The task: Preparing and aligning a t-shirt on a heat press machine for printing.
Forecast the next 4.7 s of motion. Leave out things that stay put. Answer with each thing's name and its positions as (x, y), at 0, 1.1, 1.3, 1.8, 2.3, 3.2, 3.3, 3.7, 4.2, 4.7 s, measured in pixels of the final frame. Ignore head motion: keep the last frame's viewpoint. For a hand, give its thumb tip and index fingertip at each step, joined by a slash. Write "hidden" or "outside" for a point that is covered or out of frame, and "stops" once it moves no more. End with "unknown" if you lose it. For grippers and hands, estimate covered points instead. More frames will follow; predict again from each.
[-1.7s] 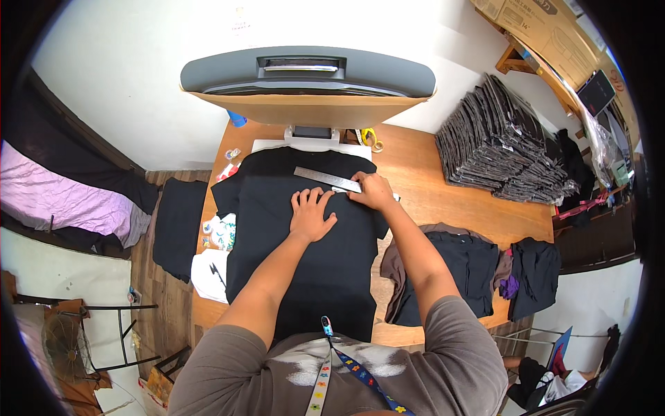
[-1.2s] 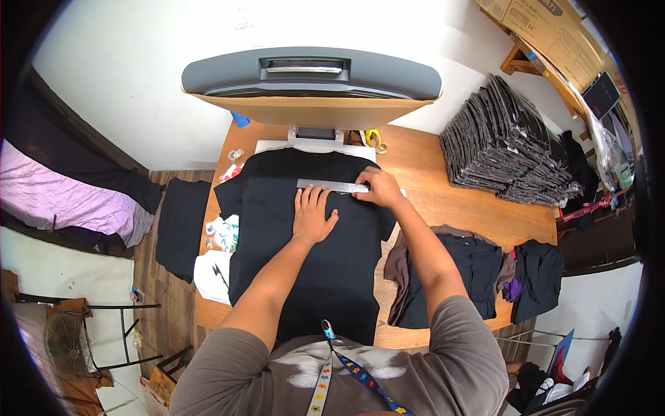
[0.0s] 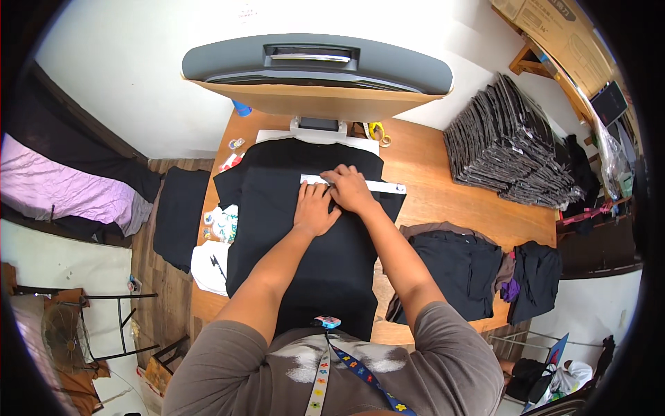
steel ruler: (366, 185) (351, 183) (353, 183) (355, 184) (352, 184) (356, 183) (356, 183) (356, 182) (424, 191) (427, 190)
right hand: (334, 187)/(325, 177) (402, 192)/(403, 186) (403, 191)/(404, 185) (409, 189)/(405, 187) (400, 188)/(398, 190) (403, 184)/(401, 185) (403, 185)/(401, 185) (410, 183)/(406, 183) (453, 235)/(447, 231) (426, 221)/(423, 216)

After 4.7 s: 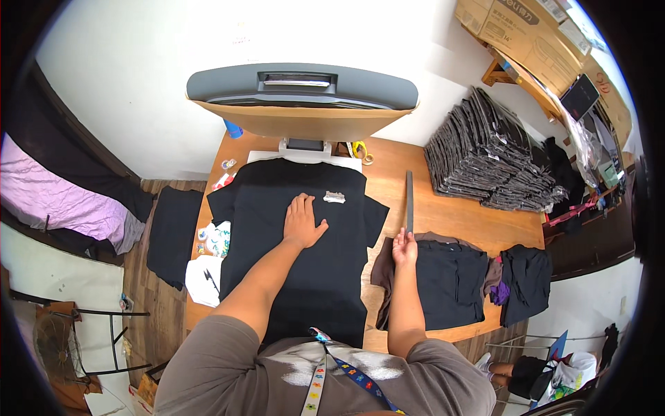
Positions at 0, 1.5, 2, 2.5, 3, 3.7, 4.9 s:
left hand: (323, 220)/(312, 197) (280, 256)/(270, 230) (282, 256)/(271, 230) (251, 260)/(235, 245) (286, 262)/(278, 238) (294, 265)/(290, 240) (243, 337)/(238, 340)
right hand: (411, 234)/(408, 229) (320, 260)/(337, 238) (323, 260)/(340, 239) (358, 260)/(365, 261) (309, 258)/(319, 237) (306, 220)/(320, 198) (296, 97)/(313, 87)

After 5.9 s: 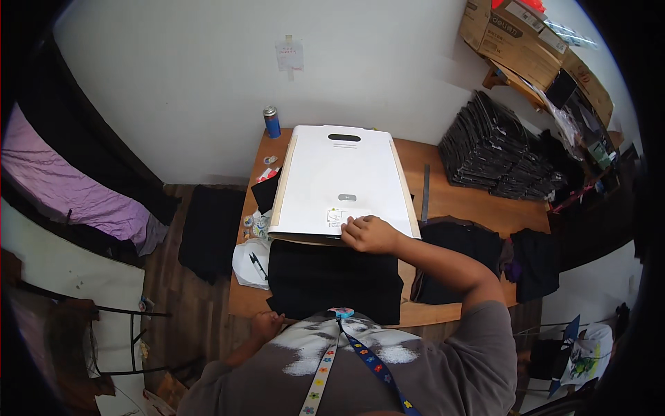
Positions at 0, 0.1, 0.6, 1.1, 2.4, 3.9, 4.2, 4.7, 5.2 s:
white paper tray: (251, 263) (251, 263) (251, 263) (251, 263) (251, 263) (251, 263) (253, 264) (248, 275) (224, 293)
black thread snips: (258, 265) (258, 265) (258, 265) (258, 265) (258, 265) (258, 265) (258, 265) (250, 277) (226, 294)
left hand: (283, 315)/(276, 322) (284, 315)/(276, 322) (285, 315)/(277, 322) (285, 315)/(277, 322) (285, 312)/(278, 319) (278, 298)/(269, 309) (244, 270)/(230, 273) (230, 286)/(233, 286) (216, 313)/(213, 308)
right hand: (354, 235)/(350, 229) (353, 238)/(350, 232) (348, 258)/(347, 253) (344, 268)/(342, 264) (383, 306)/(392, 305) (394, 296)/(412, 308) (395, 294)/(407, 305) (307, 280)/(325, 289) (265, 242)/(266, 238)

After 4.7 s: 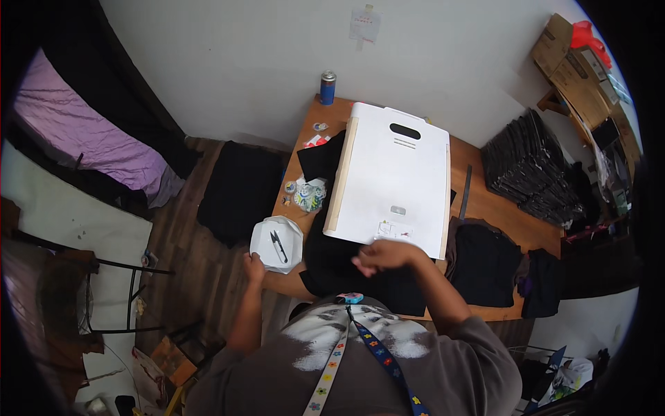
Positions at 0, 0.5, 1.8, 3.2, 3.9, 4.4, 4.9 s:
white paper tray: (276, 244) (252, 262) (374, 208) stops
black thread snips: (279, 246) (255, 263) (374, 211) (378, 196) (392, 225) (387, 219) (383, 220)
small translucent transfer label: hidden hidden (403, 225) (334, 229) (355, 225) (358, 215) (358, 210)
left hand: (254, 253)/(256, 253) (237, 282)/(233, 276) (353, 200)/(343, 194) (330, 215)/(333, 216) (362, 227)/(356, 229) (361, 216)/(361, 216) (367, 211)/(365, 208)
right hand: (356, 261)/(370, 272) (301, 211)/(302, 207) (411, 233)/(410, 229) (376, 205)/(383, 197) (375, 230)/(374, 231) (374, 224)/(371, 227) (388, 219)/(376, 233)

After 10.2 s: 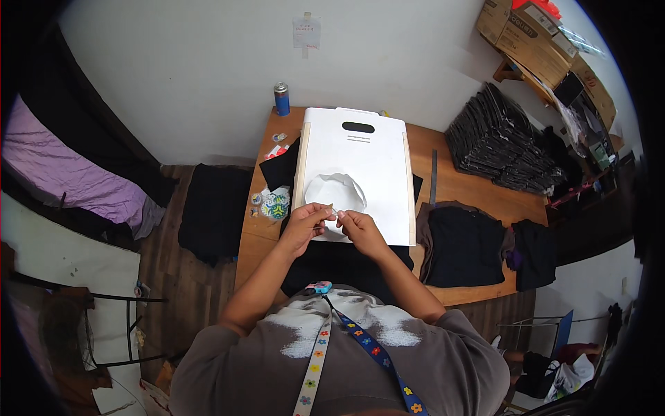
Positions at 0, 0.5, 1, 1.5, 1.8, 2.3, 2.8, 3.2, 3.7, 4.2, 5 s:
white paper tray: (335, 201) (335, 201) (335, 201) (335, 201) (335, 201) (335, 201) (335, 201) (335, 201) (343, 211) (345, 211) (341, 207)
black thread snips: (339, 215) (340, 212) (364, 201) (372, 210) (376, 207) (390, 217) (381, 219) (379, 220) (373, 213) (364, 217) (357, 209)
small translucent transfer label: (328, 209) (329, 207) (306, 205) (255, 239) hidden hidden hidden (268, 245) stops
round green and blue transfer decal: (274, 207) (274, 207) (274, 207) (274, 207) (274, 207) (274, 207) (274, 212) (268, 205) (302, 219) (344, 204) (363, 200)
left hand: (328, 211)/(328, 212) (329, 207)/(331, 209) (312, 202)/(311, 203) (263, 238)/(263, 241) (268, 236)/(256, 233) (278, 217)/(263, 215) (274, 220)/(261, 217) (264, 210)/(260, 208) (285, 218)/(287, 213) (323, 203)/(326, 203) (336, 206)/(332, 204)
right hand: (341, 214)/(339, 229) (342, 211)/(340, 226) (369, 198)/(358, 210) (375, 207)/(365, 217) (378, 206)/(368, 217) (393, 215)/(381, 226) (385, 216)/(373, 226) (364, 221)/(373, 222) (366, 220)/(371, 215) (367, 210)/(359, 224) (350, 209)/(348, 219)

